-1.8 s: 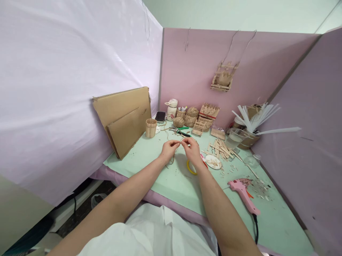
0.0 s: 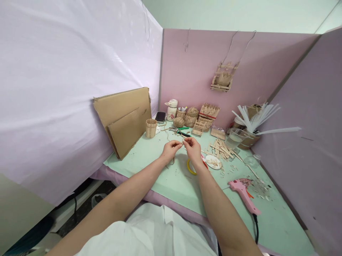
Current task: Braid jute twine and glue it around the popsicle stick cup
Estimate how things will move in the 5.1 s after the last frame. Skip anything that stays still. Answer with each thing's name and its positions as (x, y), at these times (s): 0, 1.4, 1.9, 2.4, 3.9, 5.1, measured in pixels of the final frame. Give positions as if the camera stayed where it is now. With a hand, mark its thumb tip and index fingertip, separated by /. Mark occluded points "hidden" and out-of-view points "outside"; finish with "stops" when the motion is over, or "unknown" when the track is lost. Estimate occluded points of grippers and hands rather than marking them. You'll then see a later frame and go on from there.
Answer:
right hand: (184, 141)/(184, 140) (182, 143)/(182, 145) (181, 142)/(180, 145) (181, 142)/(182, 144) (189, 138)/(187, 141) (193, 138)/(193, 140)

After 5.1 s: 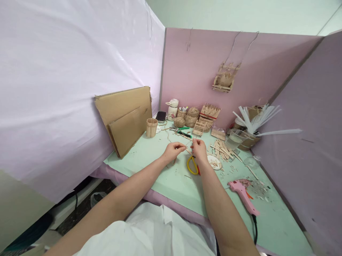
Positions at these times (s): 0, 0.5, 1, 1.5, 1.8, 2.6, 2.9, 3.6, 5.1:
braided jute twine: (184, 148) (177, 146) (178, 146) (180, 147) (181, 147) (176, 151) (175, 154) (175, 154) (176, 157)
left hand: (187, 148)/(186, 148) (181, 143)/(181, 144) (180, 143)/(182, 144) (182, 146)/(183, 147) (183, 145)/(183, 146) (181, 143)/(181, 144) (182, 143)/(180, 144) (182, 142)/(181, 143) (185, 144)/(183, 148)
right hand: (194, 138)/(194, 140) (183, 145)/(178, 143) (183, 142)/(182, 144) (184, 142)/(184, 143) (185, 141)/(185, 142) (184, 141)/(184, 138) (184, 142)/(184, 139) (183, 141)/(182, 143) (183, 140)/(184, 143)

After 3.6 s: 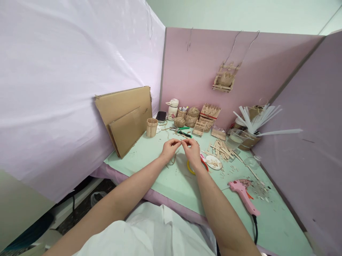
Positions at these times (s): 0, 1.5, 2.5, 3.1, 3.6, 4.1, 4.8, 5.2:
left hand: (182, 142)/(181, 143) (185, 144)/(183, 147) (188, 147)/(187, 148) (186, 147)/(186, 147) (188, 150)/(188, 150) (181, 143)/(182, 144) (181, 145)/(183, 144) (182, 146)/(184, 146)
right hand: (183, 141)/(182, 143) (183, 140)/(184, 143) (192, 136)/(191, 140) (185, 139)/(185, 144) (197, 136)/(195, 141) (184, 145)/(182, 141) (185, 141)/(184, 143) (184, 141)/(184, 143)

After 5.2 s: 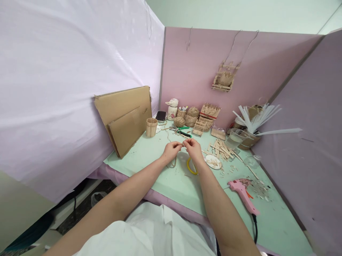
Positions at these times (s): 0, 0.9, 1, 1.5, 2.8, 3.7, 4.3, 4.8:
braided jute twine: (176, 159) (175, 157) (175, 157) (175, 157) (177, 161) (177, 158) (182, 141) (186, 139)
left hand: (182, 146)/(184, 146) (182, 142)/(182, 144) (182, 142)/(181, 143) (181, 143)/(181, 144) (186, 150)/(185, 149) (180, 145)/(182, 142) (180, 144)/(181, 142) (175, 142)/(176, 143)
right hand: (184, 141)/(184, 143) (184, 141)/(184, 141) (184, 141)/(183, 142) (183, 141)/(181, 144) (191, 139)/(190, 141) (182, 143)/(183, 134) (187, 140)/(185, 141) (205, 136)/(204, 136)

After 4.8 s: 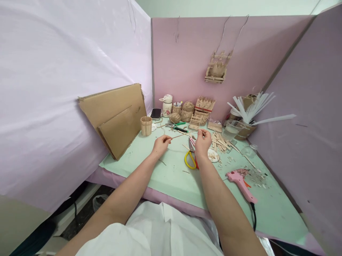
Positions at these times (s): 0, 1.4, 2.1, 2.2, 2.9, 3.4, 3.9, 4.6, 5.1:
braided jute twine: (182, 135) (182, 137) (175, 130) (175, 131) (174, 132) (175, 135) stops
popsicle stick cup: (146, 127) (168, 136) stops
left hand: (170, 139)/(172, 140) (166, 132)/(168, 134) (164, 125)/(164, 126) (162, 127)/(162, 128) (162, 143)/(161, 145) (165, 145)/(164, 147) (165, 146)/(165, 147) (165, 148)/(166, 151) (166, 149)/(165, 152)
right hand: (201, 130)/(199, 130) (195, 131)/(192, 131) (185, 139)/(183, 140) (183, 140)/(181, 142) (172, 145)/(171, 146) (169, 146)/(168, 146) (168, 149)/(166, 146) (167, 150)/(165, 149) (166, 149)/(165, 149)

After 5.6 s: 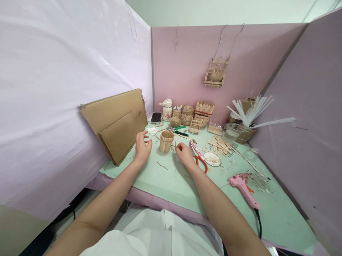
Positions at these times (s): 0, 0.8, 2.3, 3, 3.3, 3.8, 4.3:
braided jute twine: (173, 144) (175, 141) (171, 146) (168, 150) (169, 151) (173, 150) (173, 149)
left hand: (150, 140)/(148, 132) (176, 150)/(176, 151) (167, 161)/(167, 161) (167, 162)/(164, 167) (166, 161)/(161, 165) (166, 158)/(165, 163) (168, 160)/(169, 163)
right hand: (178, 149)/(176, 150) (178, 150)/(179, 152) (192, 161)/(196, 156) (165, 162)/(172, 169) (168, 158)/(174, 166) (188, 158)/(192, 154) (198, 169)/(201, 171)

